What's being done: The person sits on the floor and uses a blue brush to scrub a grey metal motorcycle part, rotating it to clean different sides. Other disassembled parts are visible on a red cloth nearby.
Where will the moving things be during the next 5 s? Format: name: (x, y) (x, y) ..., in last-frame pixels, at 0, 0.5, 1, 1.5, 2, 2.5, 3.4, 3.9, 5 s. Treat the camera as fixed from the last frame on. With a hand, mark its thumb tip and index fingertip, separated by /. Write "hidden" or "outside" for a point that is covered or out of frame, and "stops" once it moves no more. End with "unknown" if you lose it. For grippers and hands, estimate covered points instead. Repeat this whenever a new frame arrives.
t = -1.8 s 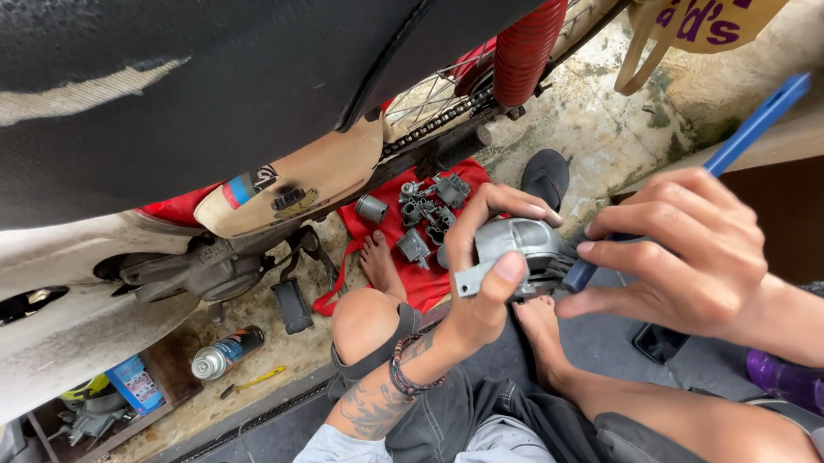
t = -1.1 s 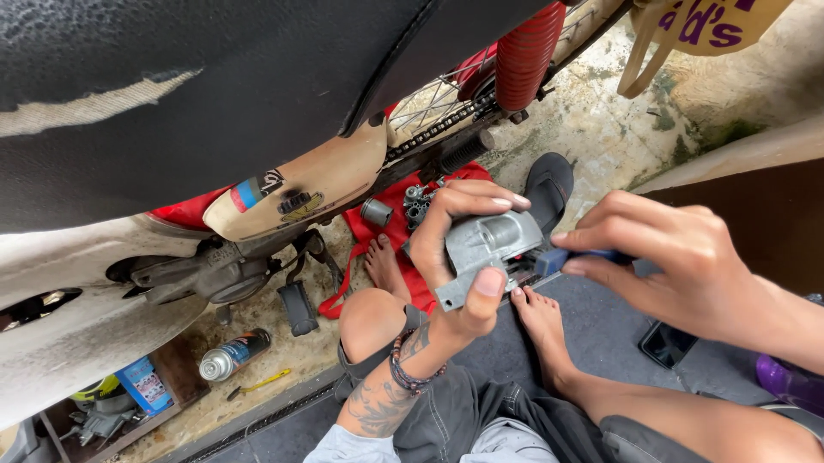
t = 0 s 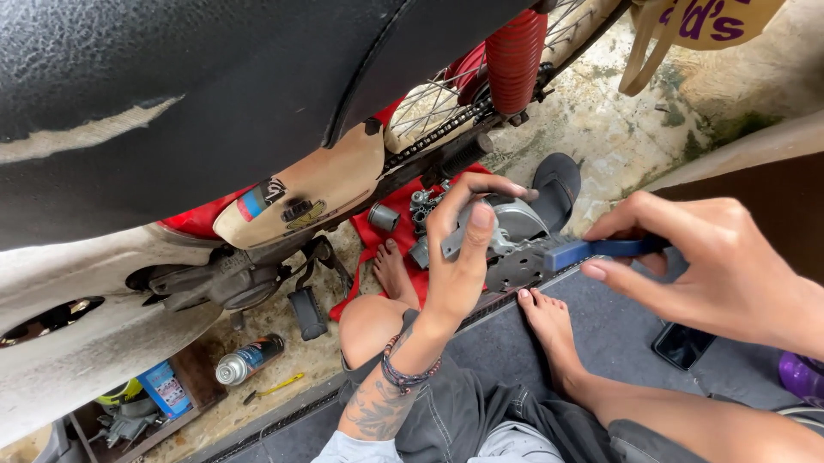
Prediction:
grey metal motorcycle part with round plate: (511, 244) (542, 219) (549, 220) (554, 272) (554, 279) (569, 276) (578, 308) (573, 302) (531, 259)
blue scrub brush: (637, 246) (699, 171) (703, 177) (719, 191) (720, 197) (713, 212) (673, 279) (673, 280) (697, 223)
left hand: (485, 207)/(516, 198) (520, 196)/(519, 184) (555, 243)/(536, 167) (566, 337)/(563, 220) (566, 349)/(584, 200) (569, 318)/(591, 192) (541, 289)/(608, 200) (556, 295)/(627, 235) (512, 276)/(537, 192)
right hand: (591, 272)/(595, 240) (604, 203)/(617, 192) (588, 295)/(628, 230) (614, 332)/(647, 233) (594, 366)/(627, 279) (636, 375)/(606, 268) (592, 395)/(571, 268) (582, 381)/(570, 270) (577, 385)/(601, 225)

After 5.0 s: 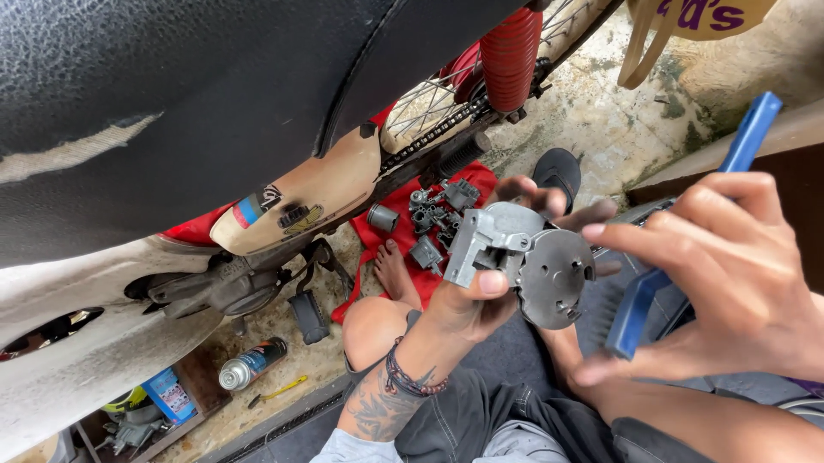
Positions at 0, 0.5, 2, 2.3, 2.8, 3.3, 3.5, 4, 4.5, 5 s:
grey metal motorcycle part with round plate: (525, 261) (520, 260) (525, 267) (524, 274) (520, 276) (522, 275) (524, 273) (520, 270) (517, 271) (518, 277)
blue scrub brush: (693, 221) (656, 235) (658, 237) (658, 241) (652, 250) (647, 255) (659, 250) (659, 258) (660, 256) (648, 249)
left hand: (506, 279)/(530, 192) (513, 287)/(530, 190) (500, 318)/(520, 223) (503, 325)/(520, 231) (509, 308)/(515, 235) (516, 297)/(535, 227) (517, 298)/(541, 223) (507, 295)/(537, 218) (508, 312)/(516, 225) (523, 319)/(515, 233)
right hand: (575, 389)/(596, 225) (571, 323)/(569, 222) (558, 327)/(593, 231) (550, 355)/(585, 235) (571, 339)/(568, 239) (584, 311)/(552, 244) (582, 328)/(561, 241) (567, 349)/(562, 237) (557, 344)/(579, 236) (535, 345)/(587, 238)

